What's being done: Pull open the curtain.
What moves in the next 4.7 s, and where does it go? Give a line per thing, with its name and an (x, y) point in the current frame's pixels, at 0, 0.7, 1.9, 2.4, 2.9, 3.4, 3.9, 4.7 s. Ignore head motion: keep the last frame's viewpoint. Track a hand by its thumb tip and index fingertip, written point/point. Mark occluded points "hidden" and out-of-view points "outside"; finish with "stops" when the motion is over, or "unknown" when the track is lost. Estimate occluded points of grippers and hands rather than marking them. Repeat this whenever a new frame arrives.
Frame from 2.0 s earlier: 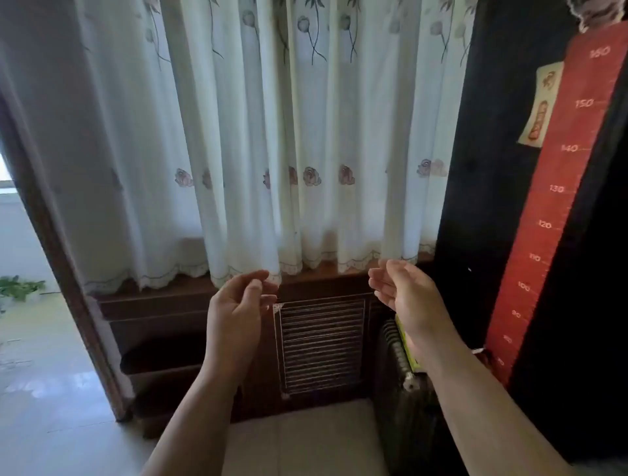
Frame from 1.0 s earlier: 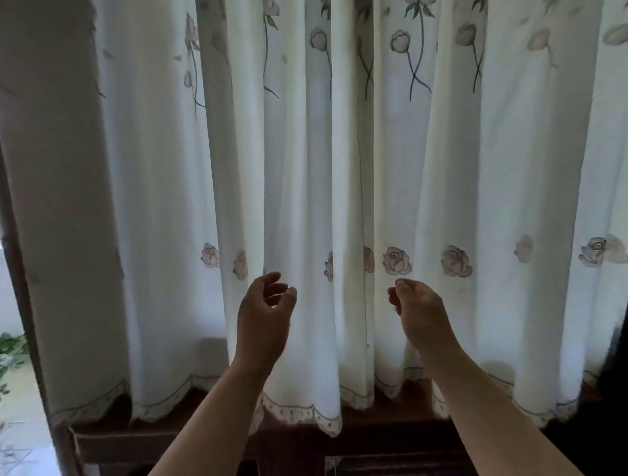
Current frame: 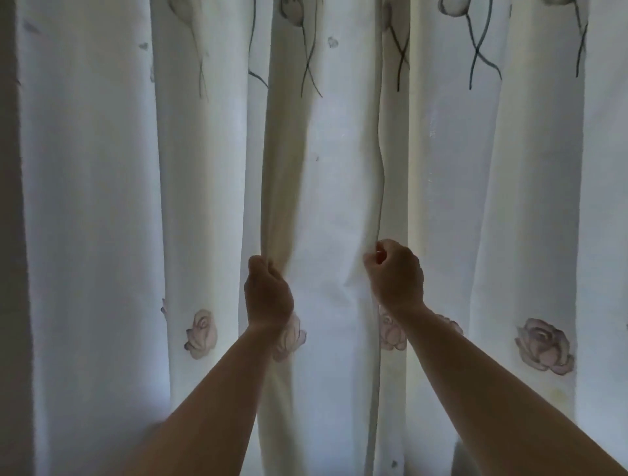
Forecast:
white floral curtain panel: (226, 226) (169, 218) (41, 187) (10, 176) outside outside outside outside
left hand: (265, 261)/(270, 268) (165, 266)/(107, 264) outside outside outside outside outside (130, 206)/(95, 176)
right hand: (373, 249)/(371, 256) (259, 244)/(276, 229) (61, 214)/(74, 204) (42, 185)/(75, 167) (3, 192)/(16, 176) outside (23, 195)/(29, 174) (163, 205)/(169, 183)

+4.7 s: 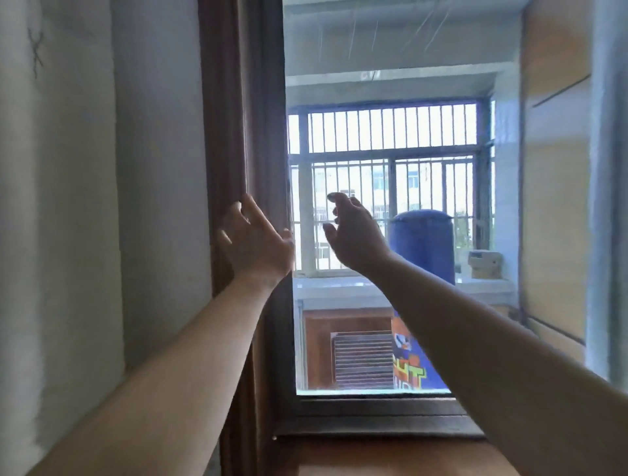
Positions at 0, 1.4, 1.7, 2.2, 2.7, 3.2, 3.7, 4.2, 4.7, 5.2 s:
white floral curtain panel: (610, 206) outside outside outside outside outside outside outside outside outside
left hand: (283, 226)/(244, 192) outside outside outside outside outside outside outside outside outside
right hand: (327, 223)/(330, 196) outside outside outside outside outside outside outside outside outside

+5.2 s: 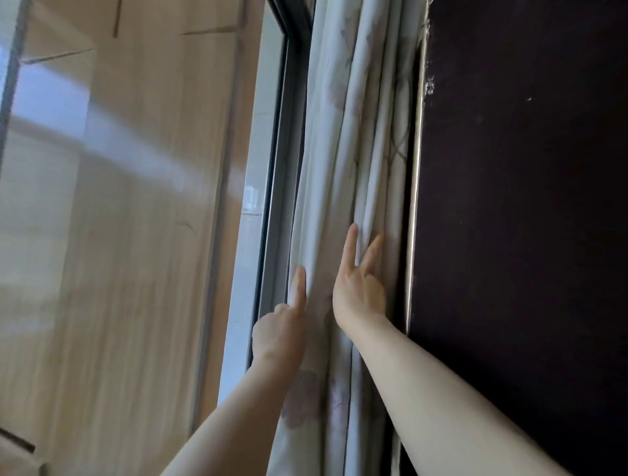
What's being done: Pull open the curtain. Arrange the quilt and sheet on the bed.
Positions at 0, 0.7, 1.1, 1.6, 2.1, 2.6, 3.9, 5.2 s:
white floral curtain panel: (345, 231) (348, 240) (350, 238) (351, 227) (379, 226) (453, 233) (453, 233) hidden
left hand: (283, 319)/(294, 264) (293, 303)/(306, 266) (292, 316)/(310, 267) (285, 320)/(306, 276) (303, 305)/(290, 297) (238, 388)/(235, 359) unknown
right hand: (352, 283)/(359, 224) (347, 281)/(352, 246) (346, 294)/(359, 251) (345, 275)/(337, 227) (377, 296)/(350, 245) (406, 373)/(344, 280) unknown

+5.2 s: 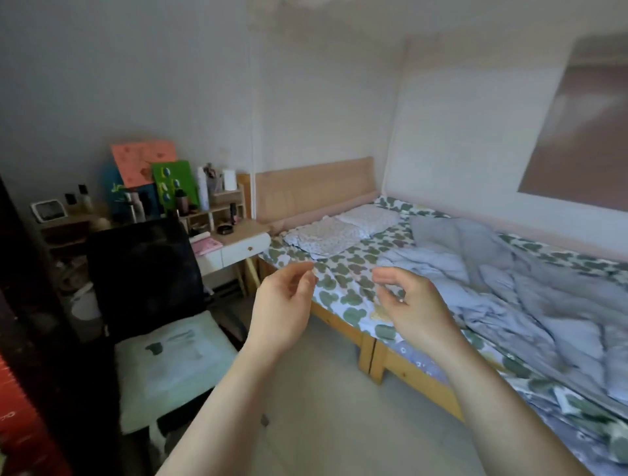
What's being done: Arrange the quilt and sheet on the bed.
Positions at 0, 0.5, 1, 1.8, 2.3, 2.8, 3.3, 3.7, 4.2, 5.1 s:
light grey quilt: (525, 299) (525, 299) (525, 299) (525, 299) (525, 299) (525, 299) (525, 299) (525, 299) (525, 299) (420, 251)
left hand: (308, 269)/(314, 262) (360, 255)/(364, 251) (351, 212)/(357, 211) (376, 205)/(381, 206) (379, 205)/(383, 205) (373, 200)/(376, 201) (372, 210)/(374, 212) (369, 208)/(372, 208) (361, 212)/(362, 214) (380, 259)/(387, 258)
right hand: (378, 285)/(370, 266) (425, 276)/(419, 265) (402, 228)/(400, 226) (414, 213)/(412, 210) (412, 213)/(411, 211) (397, 210)/(398, 210) (392, 218)/(392, 219) (388, 218)/(388, 219) (371, 224)/(371, 225) (387, 266)/(389, 265)

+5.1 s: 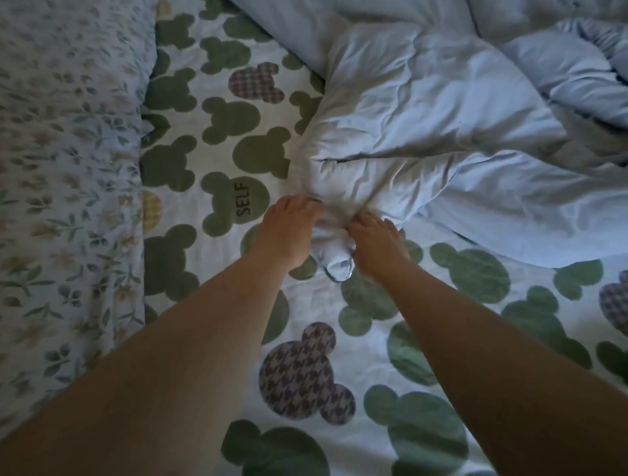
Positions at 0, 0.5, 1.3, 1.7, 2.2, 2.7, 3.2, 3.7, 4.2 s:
light grey quilt: (466, 128) (462, 149) (454, 247) (444, 263) (422, 273) (429, 309) (423, 303) (381, 301) (319, 296)
left hand: (305, 233)/(324, 208) (317, 243)/(310, 247) (265, 446)/(255, 450) (247, 358)/(239, 352) (243, 344)/(230, 335) outside/(194, 468) (249, 363)/(244, 369) (241, 400)/(222, 408) (136, 433)/(140, 438)
right hand: (356, 246)/(347, 226) (343, 268)/(344, 267) (305, 469)/(311, 463) (329, 370)/(320, 334) (353, 364)/(345, 356) outside (249, 312)/(252, 284) (258, 310)/(263, 299) (153, 393)/(135, 372)

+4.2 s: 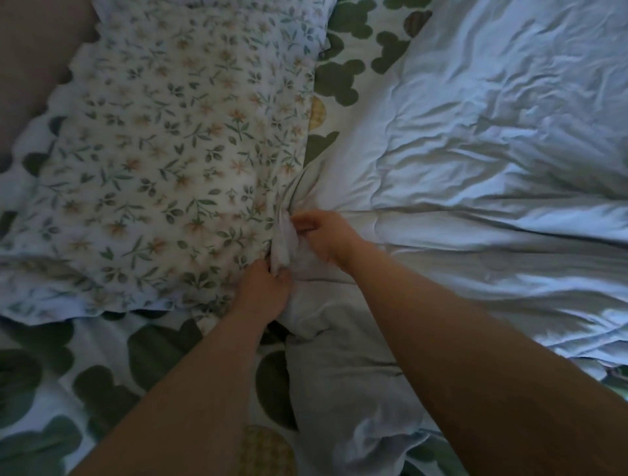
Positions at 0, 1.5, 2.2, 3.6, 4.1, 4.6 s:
light grey quilt: (476, 206) (459, 266) (504, 303) (334, 320) stops
green and white patterned bed sheet: (128, 363) (128, 363) (128, 363) (129, 368) (107, 380) (102, 384)
left hand: (286, 264)/(279, 273) (254, 389)/(236, 380) outside/(256, 473) (19, 442)/outside outside outside
right hand: (308, 239)/(293, 223) (350, 425)/(381, 433) outside (132, 432)/(130, 421) (107, 414)/(97, 393) (65, 392)/(49, 373)

